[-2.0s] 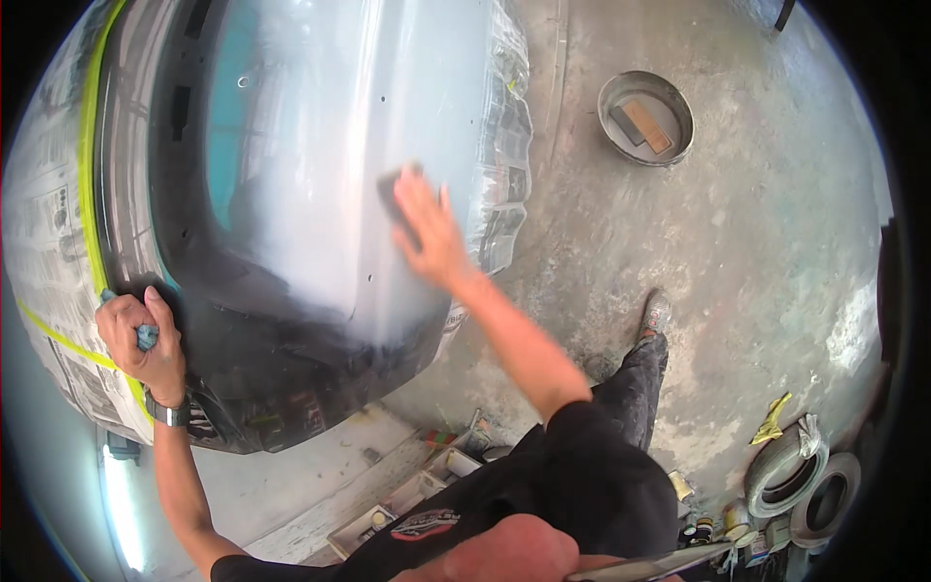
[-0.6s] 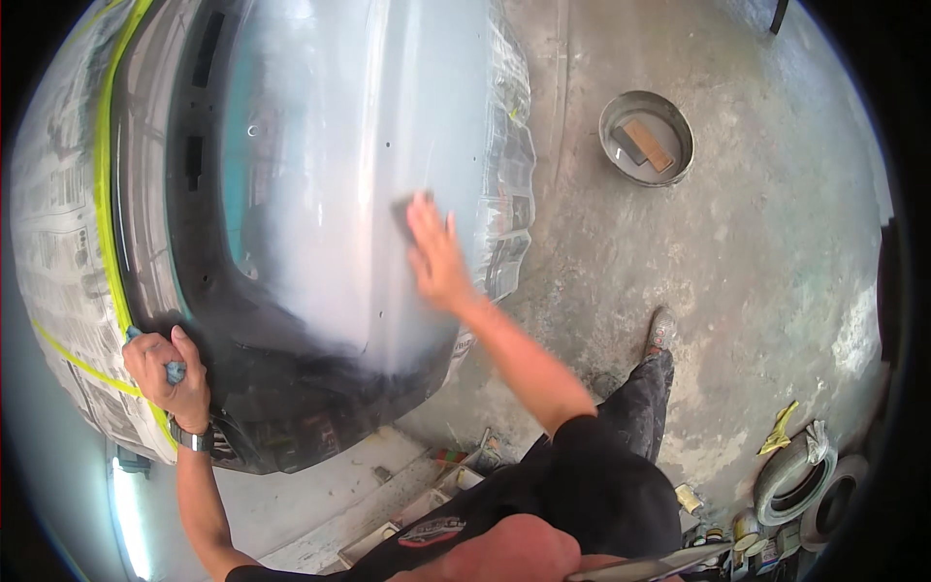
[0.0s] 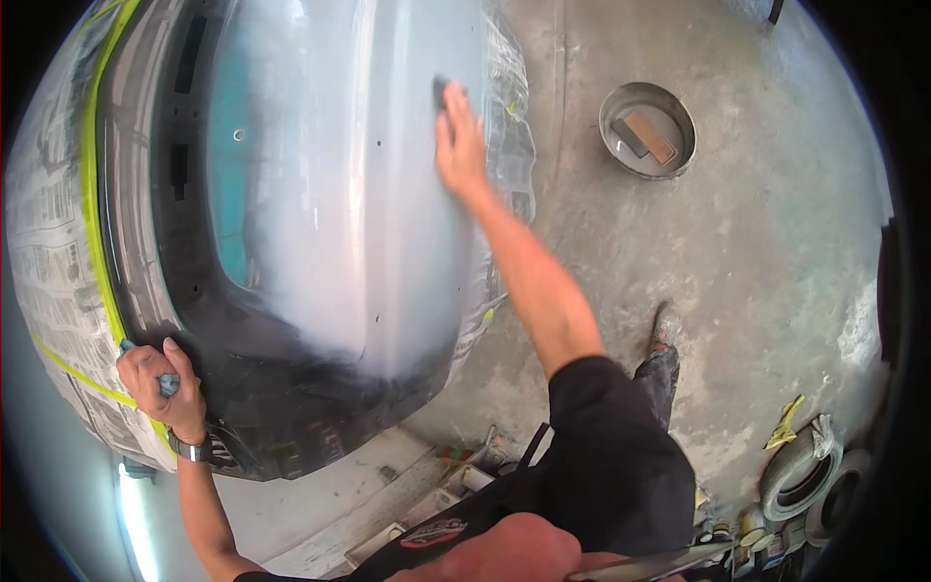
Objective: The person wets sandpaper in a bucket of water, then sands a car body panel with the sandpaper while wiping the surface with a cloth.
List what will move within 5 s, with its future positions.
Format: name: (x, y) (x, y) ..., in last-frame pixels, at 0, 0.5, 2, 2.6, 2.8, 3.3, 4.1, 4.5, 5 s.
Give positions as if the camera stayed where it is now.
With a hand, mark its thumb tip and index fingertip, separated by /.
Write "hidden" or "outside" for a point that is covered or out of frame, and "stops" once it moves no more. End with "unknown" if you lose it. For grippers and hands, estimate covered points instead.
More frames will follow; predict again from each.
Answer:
dark gray sandpaper: (442, 93) (458, 92) (467, 78) (431, 130) (421, 216) (430, 181) (414, 234) (398, 166) (384, 184)
right hand: (431, 131)/(439, 100) (453, 121)/(459, 95) (465, 108)/(471, 93) (432, 170)/(440, 137) (428, 224)/(427, 188) (435, 201)/(443, 161) (423, 228)/(429, 190) (396, 206)/(402, 161) (389, 217)/(386, 178)

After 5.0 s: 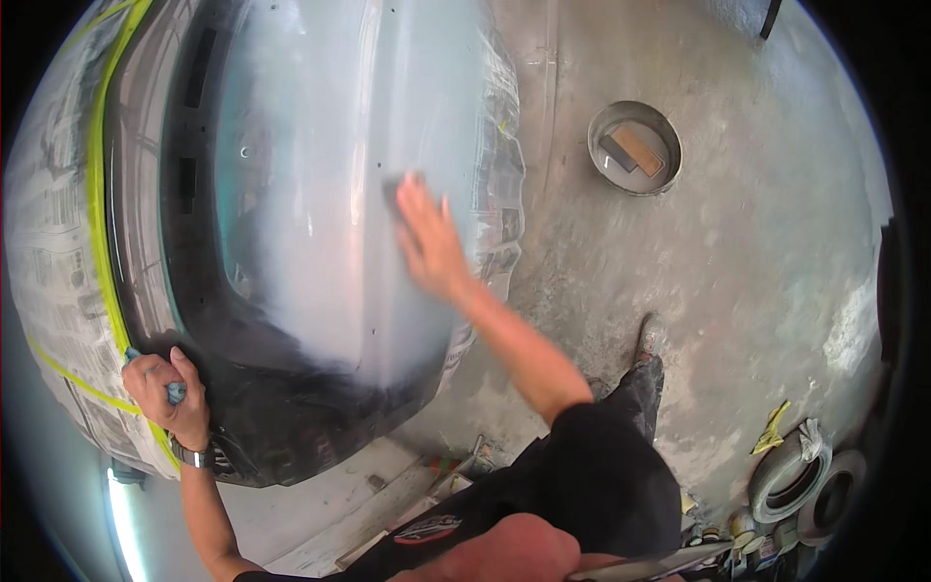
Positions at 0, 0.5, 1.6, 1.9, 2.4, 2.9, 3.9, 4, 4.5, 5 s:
dark gray sandpaper: (397, 195) (394, 233) (396, 114) (378, 161) (383, 98) (372, 228) (398, 119) (400, 188) (399, 261) (412, 269)
right hand: (401, 228)/(400, 189) (395, 273)/(396, 227) (400, 142)/(397, 105) (368, 213)/(382, 161) (375, 131)/(385, 95) (367, 274)/(375, 219) (393, 156)/(398, 116) (402, 212)/(400, 167) (388, 280)/(398, 230) (401, 289)/(416, 240)

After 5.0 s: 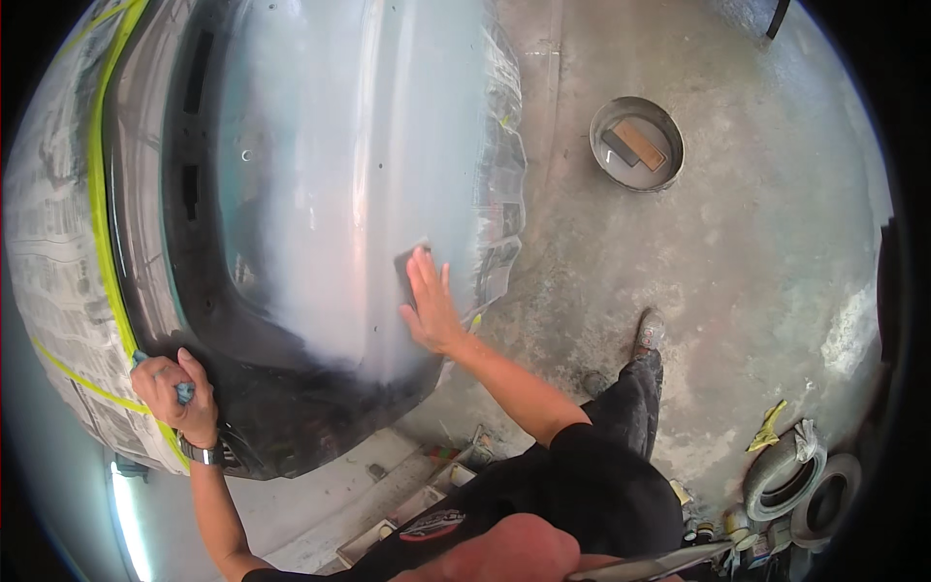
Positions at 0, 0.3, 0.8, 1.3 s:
dark gray sandpaper: (409, 268) (470, 74) (474, 94) (519, 264)
blue cloth: (182, 391) (180, 391) (177, 400) (187, 361)
left hand: (177, 351)/(181, 377) (176, 349)/(179, 378) (173, 354)/(175, 384) (186, 329)/(178, 354)
right hand: (398, 287)/(412, 240) (456, 91)/(476, 70) (470, 115)/(480, 100) (515, 259)/(518, 248)

